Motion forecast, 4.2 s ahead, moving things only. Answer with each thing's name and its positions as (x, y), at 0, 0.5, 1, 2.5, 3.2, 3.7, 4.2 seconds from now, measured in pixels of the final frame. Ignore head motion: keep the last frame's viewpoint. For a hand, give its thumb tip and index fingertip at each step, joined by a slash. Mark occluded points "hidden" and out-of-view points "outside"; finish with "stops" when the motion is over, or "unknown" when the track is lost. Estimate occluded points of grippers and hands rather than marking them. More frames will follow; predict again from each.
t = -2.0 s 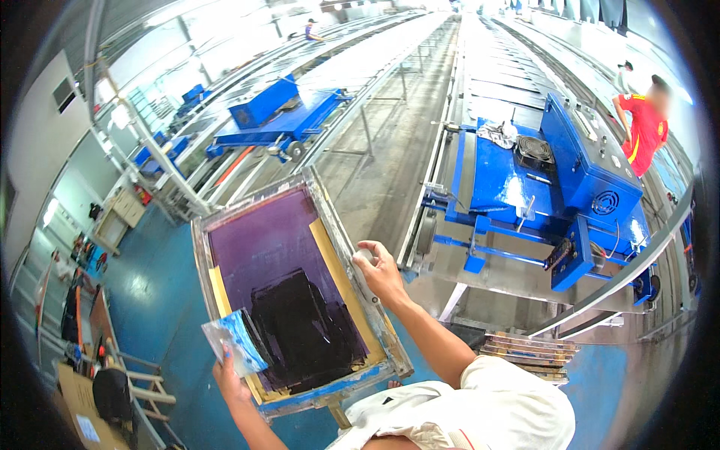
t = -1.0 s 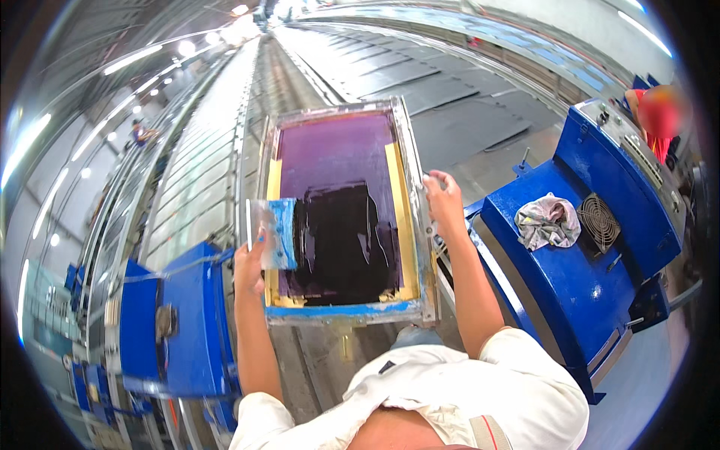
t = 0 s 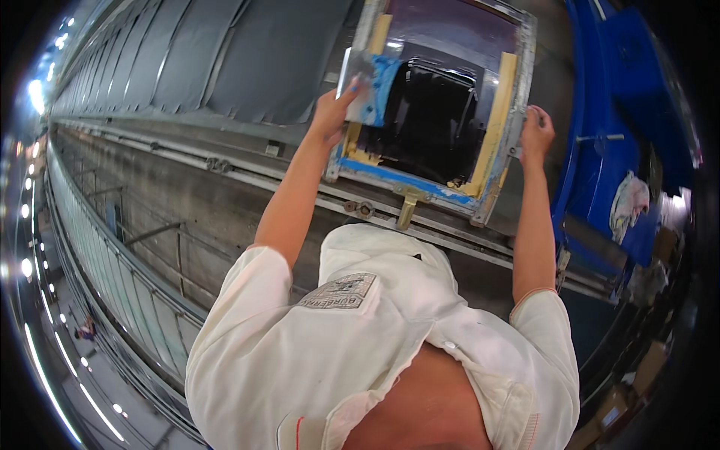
metal screen-printing frame with purple mesh: (436, 90) (421, 90) (418, 92) (421, 85) stops
metal squeegee with blue blade: (368, 88) (386, 107) (439, 152) (424, 108) (433, 65) (422, 128) (434, 72)
left hand: (355, 78)/(361, 91) (375, 116)/(373, 105) (436, 141)/(448, 150) (410, 114)/(413, 101) (423, 71)/(425, 61) (407, 129)/(413, 119) (421, 80)/(426, 70)
right hand: (527, 106)/(528, 105) (510, 106)/(512, 105) (500, 102)/(504, 101) (513, 104)/(512, 103) (441, 78)/(446, 68) (429, 136)/(434, 125) (440, 89)/(444, 79)

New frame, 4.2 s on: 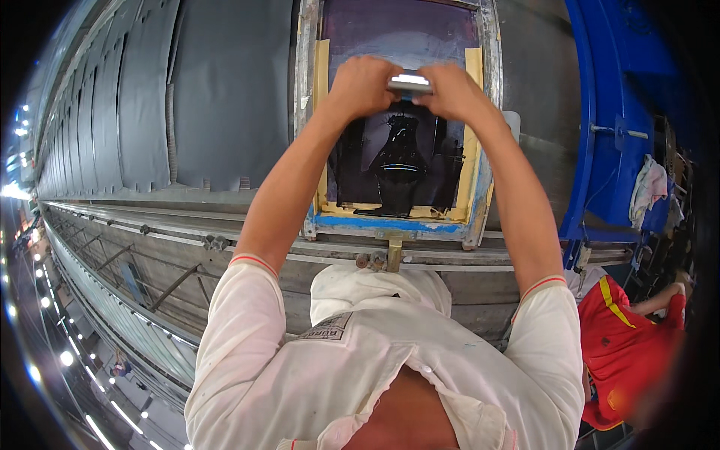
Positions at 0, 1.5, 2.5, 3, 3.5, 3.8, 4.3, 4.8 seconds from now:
metal screen-printing frame with purple mesh: (397, 109) (230, 113) (231, 114) (231, 114) (231, 114) (231, 114) (251, 111) (219, 108)
metal squeegee with blue blade: (407, 84) (240, 202) (233, 92) (235, 94) (232, 143) (239, 164) (233, 109) (217, 167)
left hand: (393, 98)/(397, 83) (226, 207)/(227, 200) (228, 107)/(224, 97) (229, 108)/(225, 98) (227, 154)/(222, 144) (229, 169)/(227, 161) (220, 119)/(222, 108) (206, 175)/(206, 164)
right hand: (418, 104)/(420, 89) (324, 77)/(333, 77) (242, 105)/(249, 90) (244, 106)/(250, 89) (241, 152)/(244, 139) (262, 115)/(279, 88) (334, 84)/(343, 88) (313, 76)/(314, 78)

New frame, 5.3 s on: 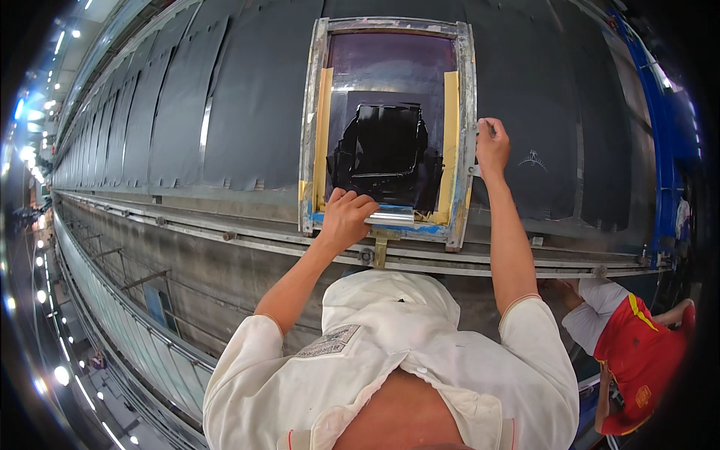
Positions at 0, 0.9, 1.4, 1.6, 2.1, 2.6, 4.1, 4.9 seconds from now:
metal squeegee with blue blade: (387, 215) (390, 107) (389, 105) (389, 101) (388, 172) (390, 111) (369, 174) (373, 174)
left hand: (363, 220)/(375, 208) (383, 118)/(380, 106) (383, 118)/(376, 107) (385, 113)/(378, 103) (375, 182)/(373, 170) (377, 125)/(383, 111) (363, 182)/(359, 173) (366, 182)/(361, 174)
right hand: (480, 121)/(479, 122) (401, 123)/(403, 112) (402, 119)/(402, 108) (404, 114)/(404, 104) (392, 168)/(399, 153) (476, 124)/(476, 132) (626, 265)/(641, 278) (632, 350)/(641, 366)

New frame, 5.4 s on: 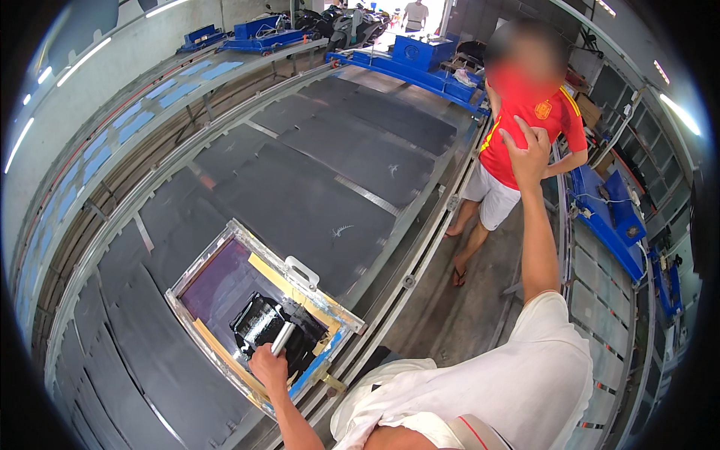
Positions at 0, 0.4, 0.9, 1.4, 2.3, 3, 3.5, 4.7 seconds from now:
metal squeegee with blue blade: (279, 342) (280, 341) (279, 342) (280, 342) (246, 311) (252, 309) (282, 336) (279, 333)
left hand: (282, 351)/(273, 350) (282, 350)/(272, 350) (283, 352)/(273, 351) (286, 355)/(273, 351) (249, 322)/(241, 316) (252, 321)/(245, 318) (281, 347)/(274, 343) (277, 353)/(270, 335)
right hand: (503, 133)/(517, 117) (509, 134)/(530, 105) (507, 136)/(524, 108) (416, 204)/(422, 202) (257, 308)/(255, 299) (264, 306)/(260, 300) (295, 329)/(289, 325) (291, 253)/(296, 252)

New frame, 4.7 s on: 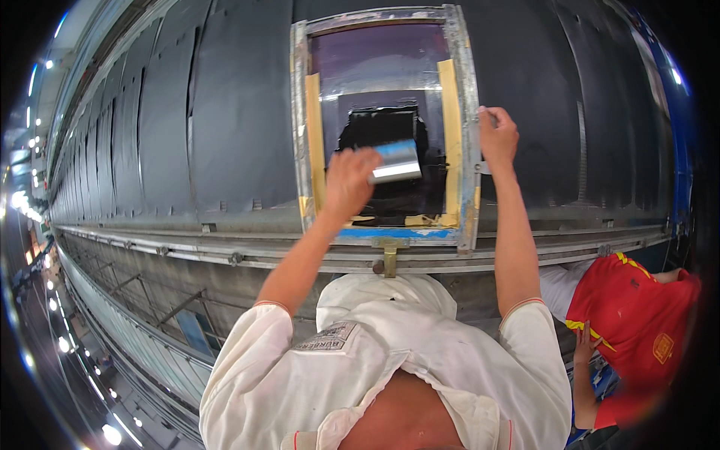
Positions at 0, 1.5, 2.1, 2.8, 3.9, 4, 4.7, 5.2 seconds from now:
metal screen-printing frame with purple mesh: (382, 124) (349, 136) (349, 136) (356, 137) (359, 135) (364, 128) (357, 132) (357, 132)
metal squeegee with blue blade: (389, 163) (352, 115) (358, 109) (357, 126) (354, 225) (358, 207) (360, 126) (364, 106)
left hand: (363, 176)/(379, 158) (343, 127)/(338, 117) (348, 120)/(343, 110) (344, 134)/(340, 124) (332, 231)/(344, 217) (334, 213)/(347, 200) (352, 137)/(347, 126) (355, 117)/(351, 107)
right hand: (482, 108)/(485, 110) (366, 127)/(371, 116) (369, 121)/(376, 109) (458, 129)/(465, 131) (455, 125)/(455, 130) (457, 125)/(457, 131) (375, 136)/(378, 126) (378, 118)/(381, 108)

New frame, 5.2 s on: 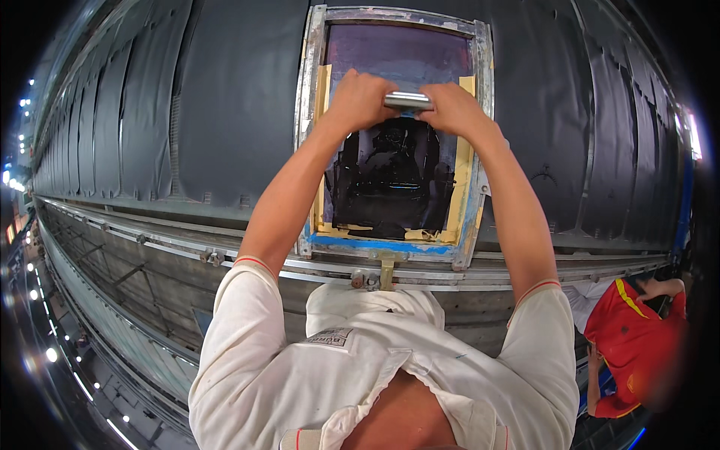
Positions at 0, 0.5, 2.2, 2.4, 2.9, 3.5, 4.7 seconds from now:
metal screen-printing frame with purple mesh: (394, 130) (394, 130) (391, 125) (391, 125) (391, 125) (391, 125) (268, 114)
metal squeegee with blue blade: (405, 101) (401, 189) (394, 146) (393, 94) (394, 159) (388, 176) (262, 192)
left hand: (395, 113)/(391, 101) (384, 193)/(384, 185) (382, 158)/(378, 143) (383, 109)/(381, 94) (380, 169)/(380, 155) (376, 180)/(378, 166) (247, 204)/(251, 189)
right hand: (421, 116)/(424, 105) (409, 193)/(419, 169) (490, 117)/(496, 116) (407, 108)/(416, 94) (407, 171)/(413, 161) (401, 183)/(405, 169) (386, 101)/(391, 100)

